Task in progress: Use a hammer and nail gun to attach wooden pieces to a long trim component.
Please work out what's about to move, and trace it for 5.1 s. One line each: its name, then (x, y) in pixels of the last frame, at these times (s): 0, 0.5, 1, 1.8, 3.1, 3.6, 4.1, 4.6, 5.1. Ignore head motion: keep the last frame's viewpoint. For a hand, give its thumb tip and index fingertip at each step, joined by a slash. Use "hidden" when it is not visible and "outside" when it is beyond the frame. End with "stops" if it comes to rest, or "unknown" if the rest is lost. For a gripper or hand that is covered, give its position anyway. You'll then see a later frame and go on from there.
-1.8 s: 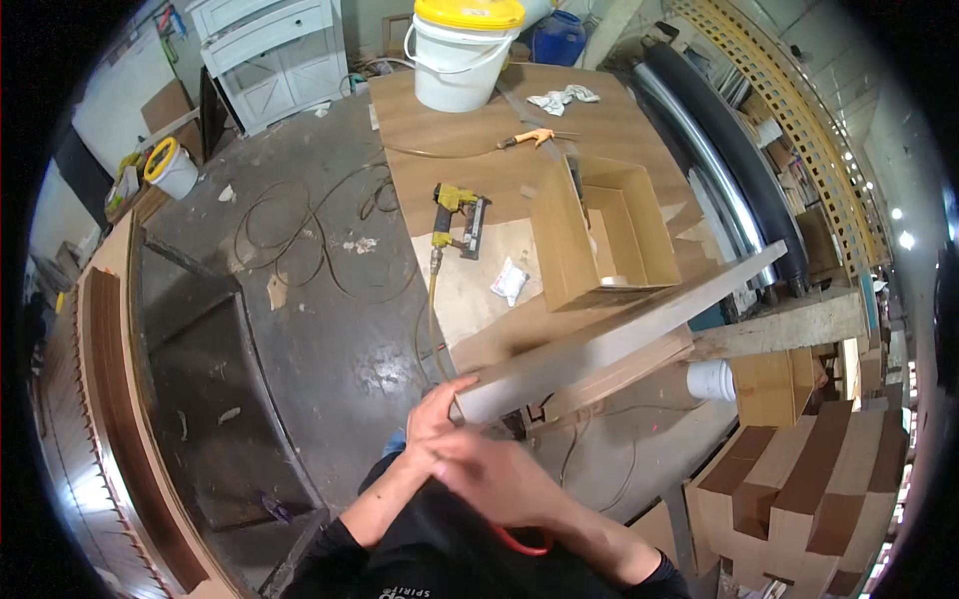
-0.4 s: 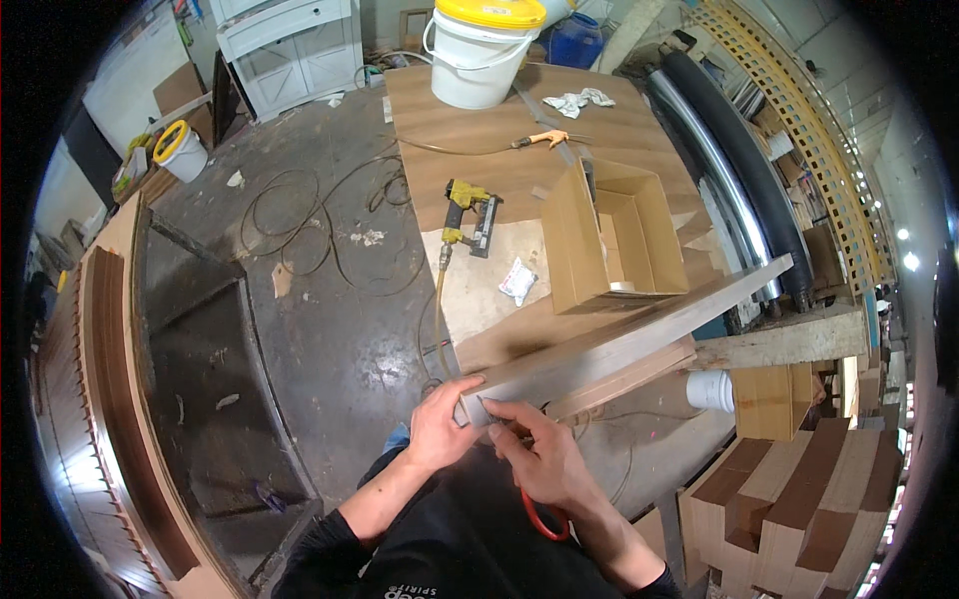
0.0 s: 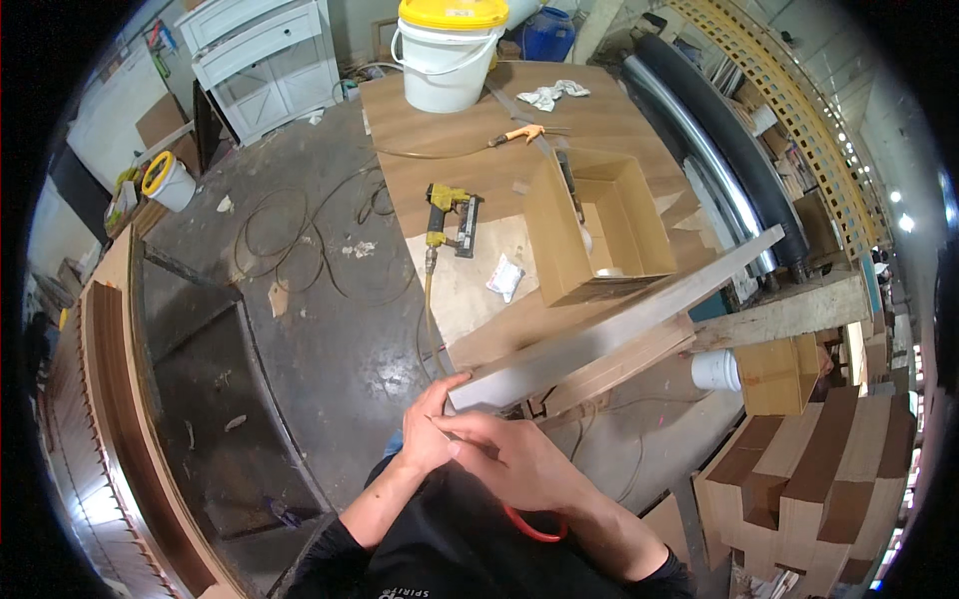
red-handled scissors: (521, 520) (518, 500) (584, 453) (604, 362) (595, 348) hidden hidden hidden hidden
small grey-edged wooden piece: hidden hidden (453, 413) (311, 470) outside (254, 537) hidden hidden hidden
left hand: (472, 424)/(462, 380) (473, 421)/(462, 379) (484, 419)/(467, 382) (226, 438)/(257, 377) (153, 593)/(140, 538) (175, 512)/(197, 465) (389, 500)/(384, 466) (436, 466)/(442, 450) (447, 423)/(462, 423)
right hand: (461, 451)/(446, 423) (479, 427)/(476, 393) (586, 387)/(599, 350) (601, 286)/(584, 262) (584, 276)/(570, 248) (581, 294)/(576, 263) (564, 291)/(560, 261) (570, 303)/(553, 275) (574, 307)/(552, 283)

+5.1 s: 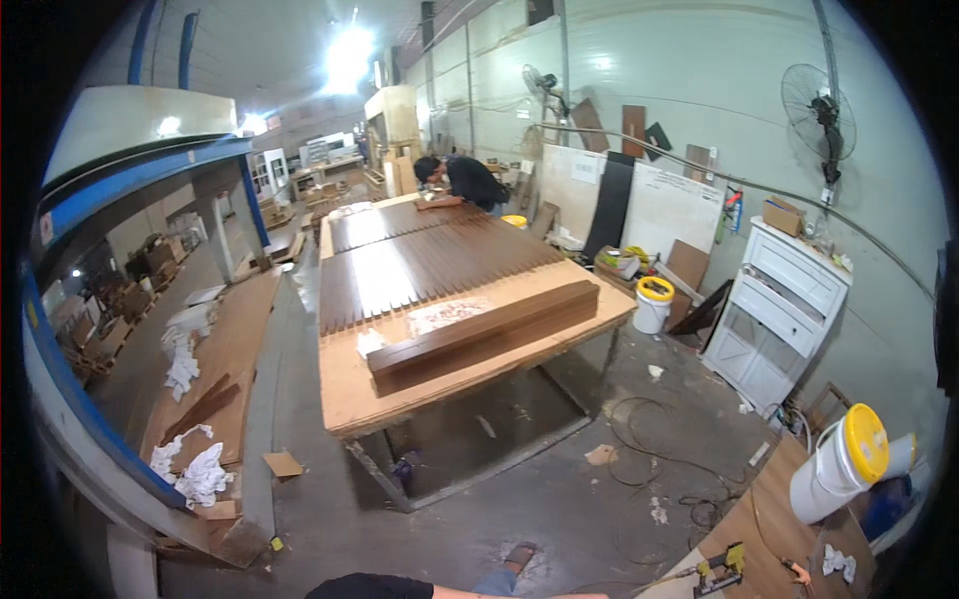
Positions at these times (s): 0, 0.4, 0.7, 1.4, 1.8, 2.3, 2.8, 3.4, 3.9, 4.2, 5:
left hand: outside outside/(650, 596) outside outside outside outside outside outside stops

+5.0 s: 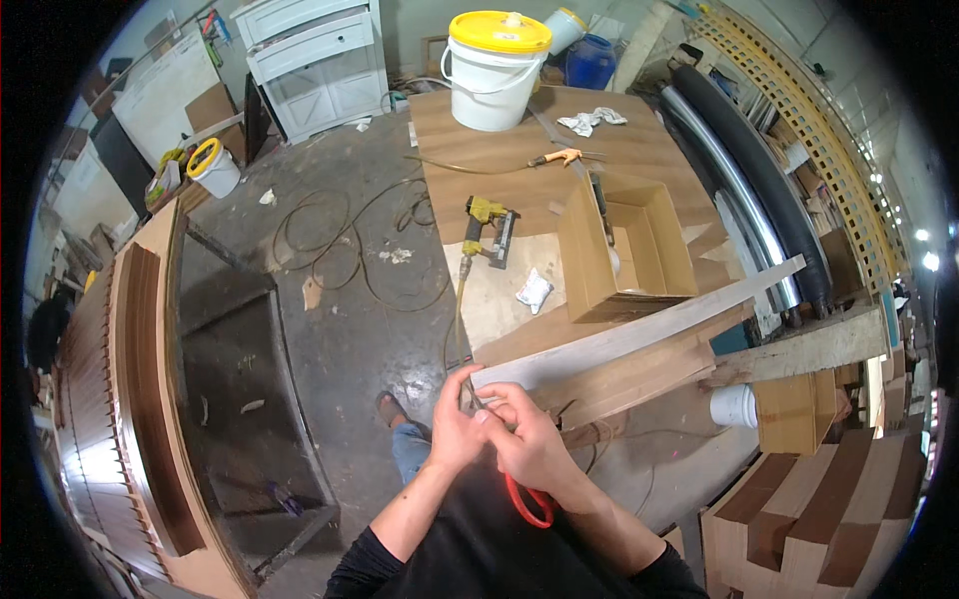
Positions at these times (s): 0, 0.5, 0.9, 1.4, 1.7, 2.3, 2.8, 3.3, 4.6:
red-handled scissors: (518, 488) (530, 479) (604, 447) (519, 478) (517, 489) (517, 514) (531, 482) (532, 485) (522, 493)
right hand: (486, 416)/(484, 392) (497, 406)/(502, 379) (603, 370)/(607, 349) (489, 404)/(488, 383) (457, 420)/(447, 401) (461, 451)/(447, 430) (497, 407)/(489, 385) (493, 412)/(485, 395) (482, 419)/(472, 395)

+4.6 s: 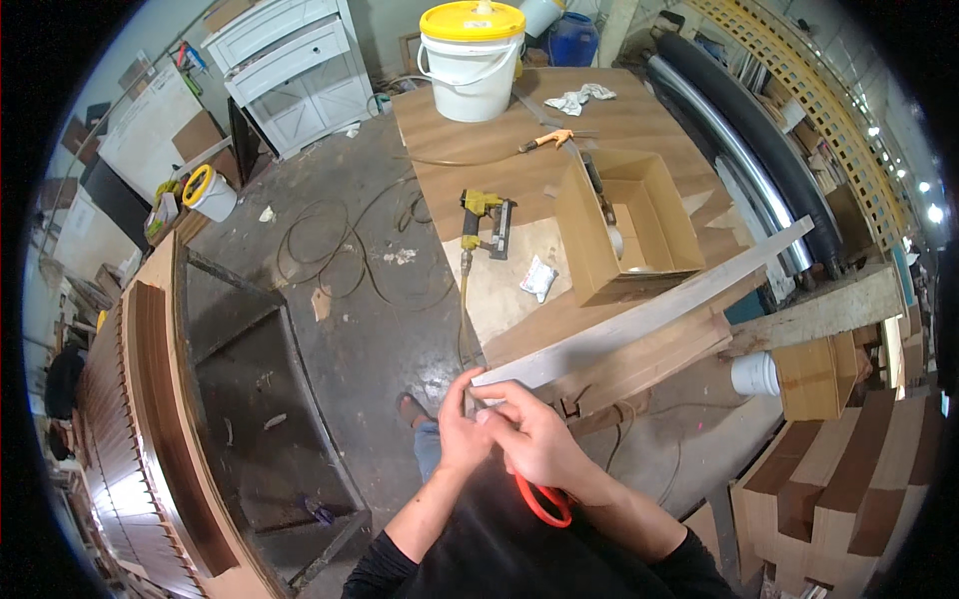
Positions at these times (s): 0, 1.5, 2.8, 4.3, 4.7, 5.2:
red-handled scissors: (533, 491) (528, 491) (559, 486) (579, 460) (549, 514) (593, 449)
right hand: (486, 420)/(475, 396) (478, 421)/(469, 400) (524, 429)/(514, 403) (552, 391)/(545, 368) (536, 399)/(522, 378) (558, 383)/(550, 361)

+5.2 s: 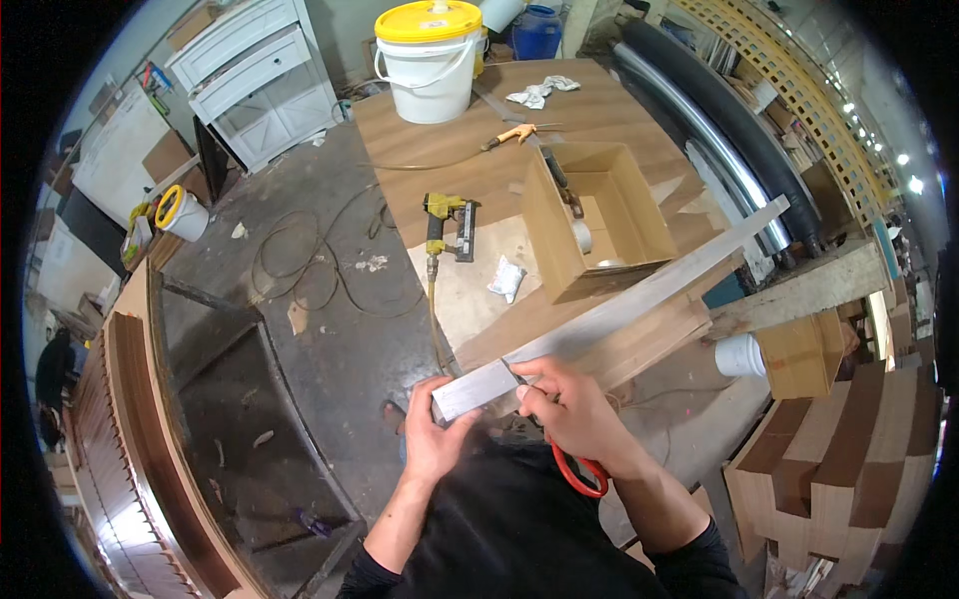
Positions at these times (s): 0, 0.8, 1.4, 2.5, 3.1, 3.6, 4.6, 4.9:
red-handled scissors: (566, 457) (587, 441) (566, 470) (568, 463) (574, 453) (578, 444) (524, 428) (519, 411)
small grey-edged wooden piece: (436, 410) (436, 407) (426, 409) (370, 397) (436, 411) (436, 410) hidden hidden
left hand: (475, 414)/(448, 384) (473, 413)/(446, 382) (450, 409)/(444, 384) (358, 387)/(380, 359) (476, 417)/(449, 379) (475, 419)/(450, 380) (497, 475)/(511, 395) (467, 386)/(479, 369)
right hand: (525, 392)/(516, 369) (548, 386)/(535, 366) (549, 416)/(539, 394) (540, 418)/(528, 392) (529, 396)/(513, 368) (546, 386)/(534, 357) (610, 348)/(606, 308) (557, 335)/(546, 314)

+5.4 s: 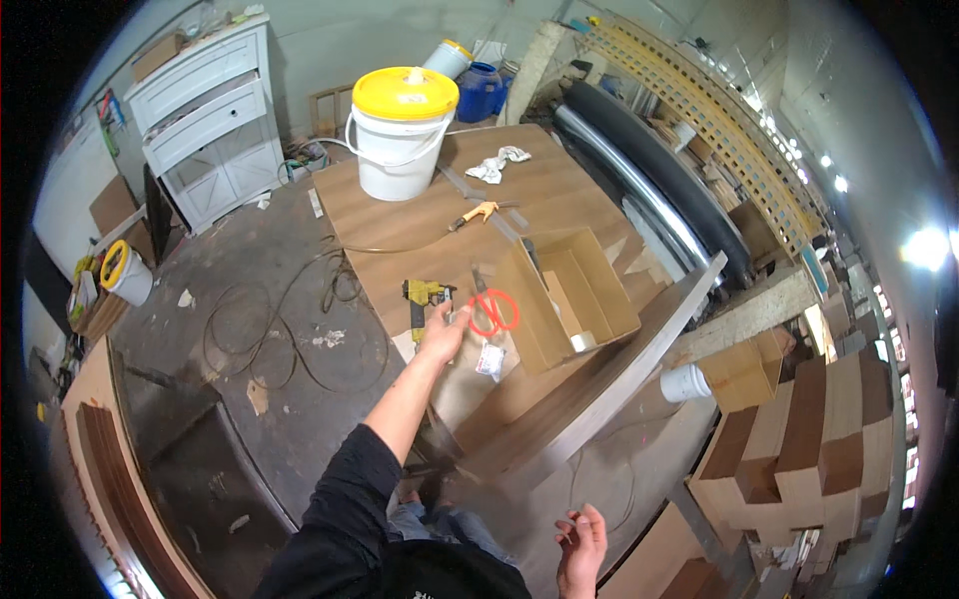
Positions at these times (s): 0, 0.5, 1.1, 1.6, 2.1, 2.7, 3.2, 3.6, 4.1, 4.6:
small grey-edged wooden piece: hidden (371, 536) (402, 567) (392, 567) (383, 567) (423, 544) (497, 493) stops
hammer with orange handle: hidden (432, 417) (432, 417) (427, 423) (359, 459) outside (651, 472) (634, 478) (612, 478) (628, 455)
left hand: (468, 314)/(464, 312) (379, 532)/(371, 531) (403, 568)/(392, 562) (385, 584)/(380, 580) (387, 567)/(381, 563) (357, 504)/(349, 488) (521, 500)/(503, 464) (522, 489)/(502, 464) stops
right hand: (585, 519)/(582, 511) (476, 533)/(478, 526) (429, 492)/(430, 491) (438, 436)/(440, 440) (396, 498)/(398, 500) outside/(258, 583) (624, 459)/(616, 454) (601, 466)/(610, 456) (583, 463)/(589, 453) (594, 451)/(601, 442)

